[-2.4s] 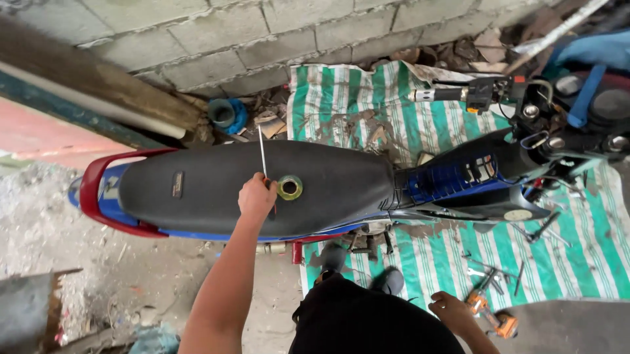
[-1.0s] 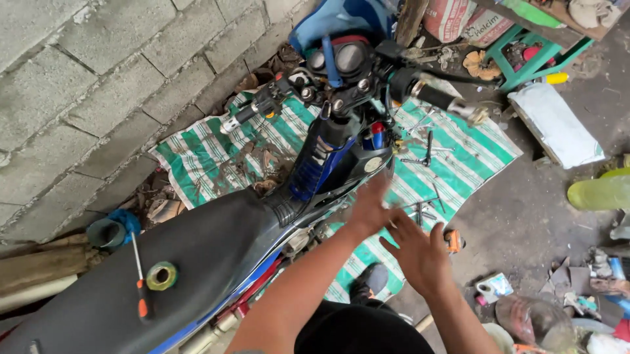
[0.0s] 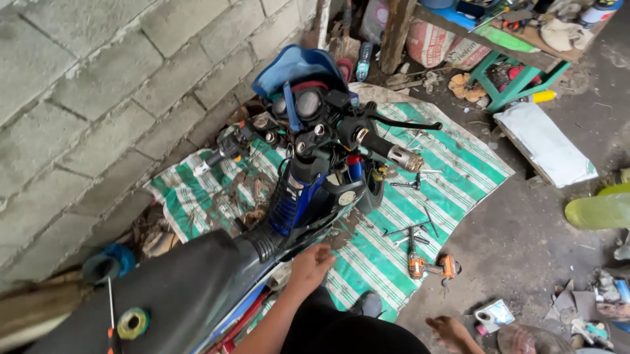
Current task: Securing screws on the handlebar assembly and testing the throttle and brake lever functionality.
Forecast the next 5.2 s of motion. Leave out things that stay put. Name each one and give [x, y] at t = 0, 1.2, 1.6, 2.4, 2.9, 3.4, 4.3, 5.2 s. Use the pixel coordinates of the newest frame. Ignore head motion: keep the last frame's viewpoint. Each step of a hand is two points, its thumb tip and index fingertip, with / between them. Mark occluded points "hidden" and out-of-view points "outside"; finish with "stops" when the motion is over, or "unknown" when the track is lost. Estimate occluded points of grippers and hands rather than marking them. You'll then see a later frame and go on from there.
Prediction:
flat blue utility knife: [291, 106] [301, 103] [287, 88] [169, 278] hidden hidden hidden [150, 280]
motorcycle handlebar assembly with gauges: [311, 128] [311, 128] [319, 122] [317, 122] [315, 122] [319, 135] [330, 136] [331, 158]
left hand: [335, 257]/[331, 248] [301, 101]/[289, 95] [295, 97]/[286, 88] [189, 283]/[170, 288] [217, 132]/[213, 126] [226, 114]/[231, 116] [241, 74]/[237, 76] [209, 239]/[206, 232]
right hand: [424, 316]/[427, 326] [390, 157]/[413, 132] [391, 163]/[411, 140] unknown

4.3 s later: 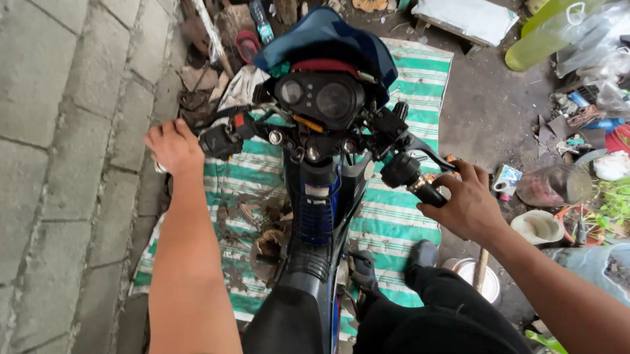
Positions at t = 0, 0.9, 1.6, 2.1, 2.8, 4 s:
motorcycle handlebar assembly with gauges: [317, 128] [346, 146] hidden hidden hidden [308, 122]
left hand: [177, 121]/[173, 126] [270, 309]/[255, 303] [275, 308]/[260, 306] [274, 310]/[257, 306] [275, 305]/[259, 304] [307, 130]/[308, 119]
right hand: [419, 208]/[436, 187] [419, 183]/[442, 159] [433, 159]/[446, 141] [426, 177]/[442, 157] [419, 193]/[438, 178] [415, 182]/[426, 163]

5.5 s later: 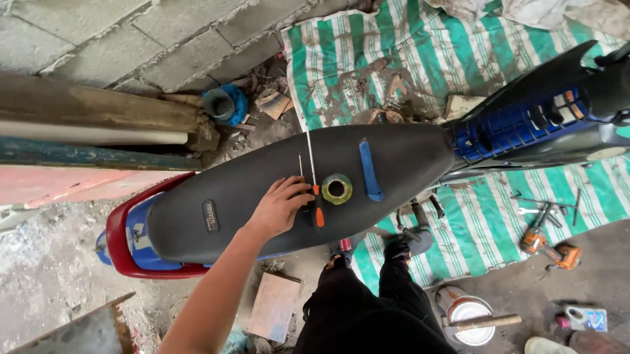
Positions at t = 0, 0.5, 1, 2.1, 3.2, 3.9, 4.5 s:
left hand: [304, 201]/[313, 198] [503, 137]/[504, 127] outside outside/[620, 46] [628, 37]/[605, 52] [500, 93]/[475, 83] [417, 121]/[396, 109]

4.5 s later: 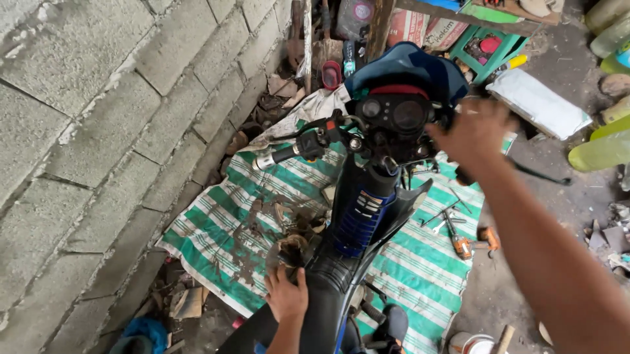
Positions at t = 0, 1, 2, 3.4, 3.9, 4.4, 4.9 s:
left hand: [301, 267]/[282, 264] [390, 134]/[375, 142] [376, 137]/[375, 149] [372, 139]/[373, 152] [377, 146]/[377, 157] [373, 147]/[369, 155] [383, 145]/[367, 141]
right hand: [426, 127]/[465, 100] [464, 199]/[491, 166] stops

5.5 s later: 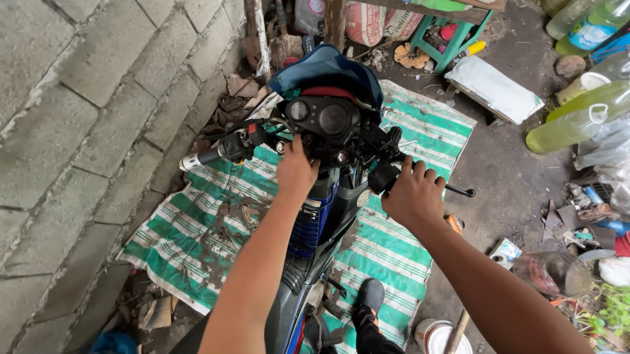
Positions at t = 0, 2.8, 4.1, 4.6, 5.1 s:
left hand: [317, 163]/[296, 136] [234, 287]/[230, 294] [234, 283]/[228, 289] [238, 279]/[230, 284] [238, 279]/[232, 284]
right hand: [389, 197]/[411, 159] [428, 185]/[434, 186] [401, 196]/[417, 180] [395, 196]/[408, 190] [399, 198]/[411, 190]

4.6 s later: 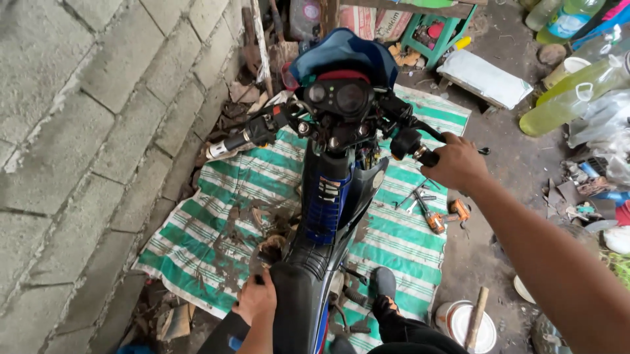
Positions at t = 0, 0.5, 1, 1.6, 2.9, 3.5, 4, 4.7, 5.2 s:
right hand: [420, 167]/[431, 162] [424, 169]/[433, 161] [425, 160]/[440, 155] [425, 158]/[436, 153] [424, 158]/[438, 149] [433, 143]/[441, 132] [435, 114]/[449, 99] [435, 113]/[445, 95] [437, 115]/[444, 95]

